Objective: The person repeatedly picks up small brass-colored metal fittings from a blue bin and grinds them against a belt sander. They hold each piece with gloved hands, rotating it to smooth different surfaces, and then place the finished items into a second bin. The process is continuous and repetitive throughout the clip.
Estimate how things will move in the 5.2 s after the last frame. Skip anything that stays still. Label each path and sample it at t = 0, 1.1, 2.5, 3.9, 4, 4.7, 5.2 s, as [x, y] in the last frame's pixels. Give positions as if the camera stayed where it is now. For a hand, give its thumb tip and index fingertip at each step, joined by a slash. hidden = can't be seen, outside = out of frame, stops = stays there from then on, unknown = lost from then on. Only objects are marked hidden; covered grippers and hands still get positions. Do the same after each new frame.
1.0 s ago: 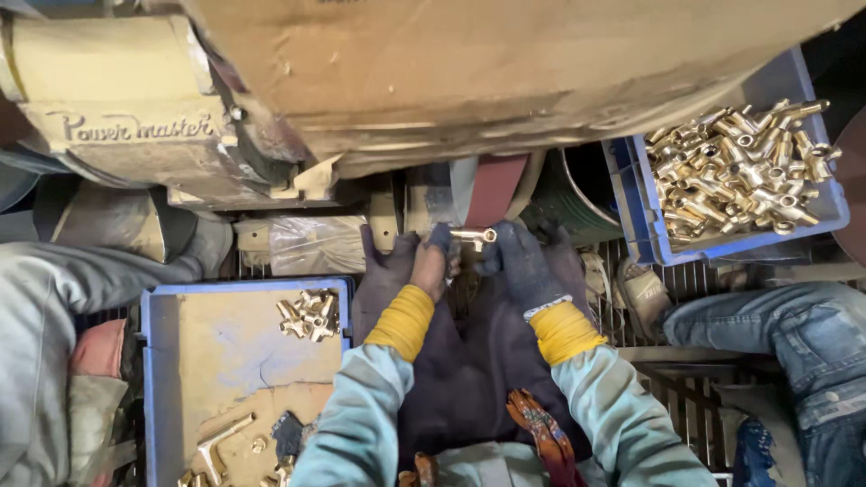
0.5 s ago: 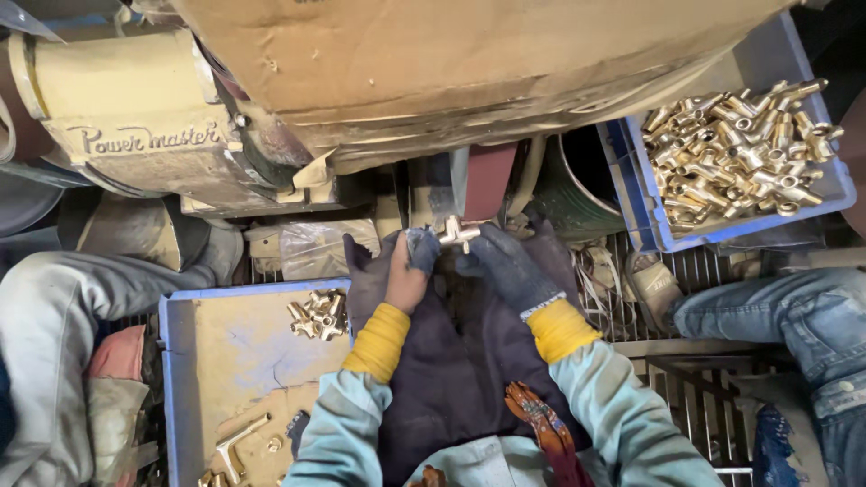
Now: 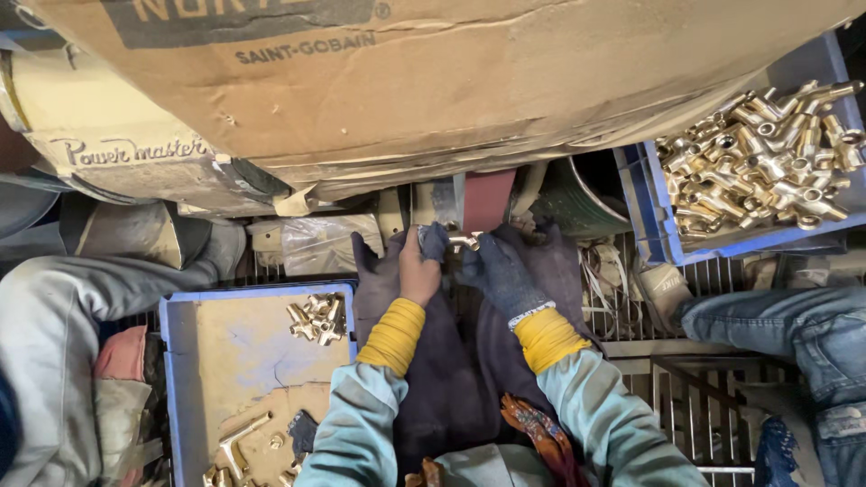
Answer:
brass tap fitting: [465, 241] [471, 243] [496, 238] [466, 257] [463, 243] [476, 244] [468, 241]
left hand: [438, 239]/[434, 232] [432, 257]/[432, 232] [469, 249]/[474, 241] [436, 261]/[446, 243] [435, 263]/[443, 230] [454, 253]/[452, 236] [435, 255]/[432, 227]
right hand: [480, 236]/[467, 246] [489, 241]/[475, 253] [507, 248]/[503, 229] [500, 257]/[479, 255] [497, 242]/[479, 242] [482, 243]/[475, 240] [499, 235]/[487, 241]

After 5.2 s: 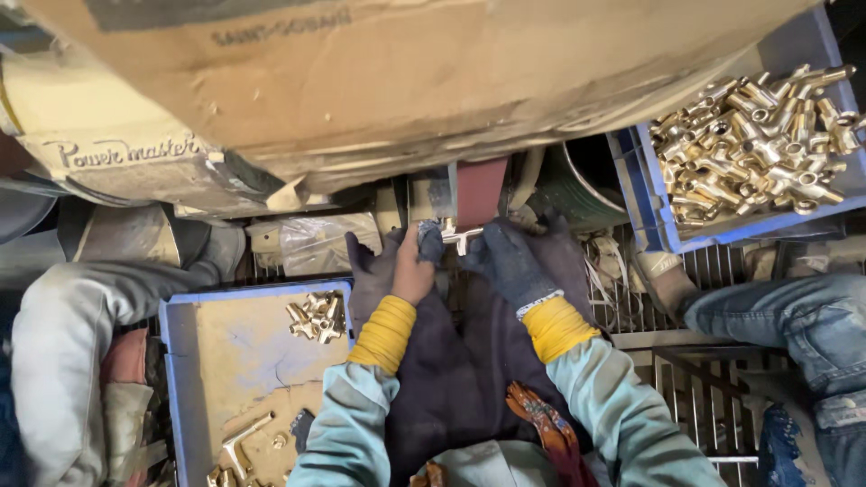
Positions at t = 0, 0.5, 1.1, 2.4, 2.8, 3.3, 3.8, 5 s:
brass tap fitting: [460, 237] [470, 233] [458, 235] [494, 287] [484, 232] [479, 225] [509, 256] [486, 226]
left hand: [428, 251]/[425, 224] [448, 236]/[449, 233] [434, 246]/[430, 226] [457, 280]/[463, 269] [450, 244]/[452, 230] [454, 241]/[456, 229] [464, 291]/[468, 256] [456, 240]/[463, 230]
right hand: [490, 229]/[479, 236] [483, 221]/[473, 225] [474, 241]/[474, 245] [510, 296]/[520, 267] [497, 234]/[501, 211] [498, 209]/[493, 221] [527, 250]/[517, 230] [497, 227]/[493, 210]

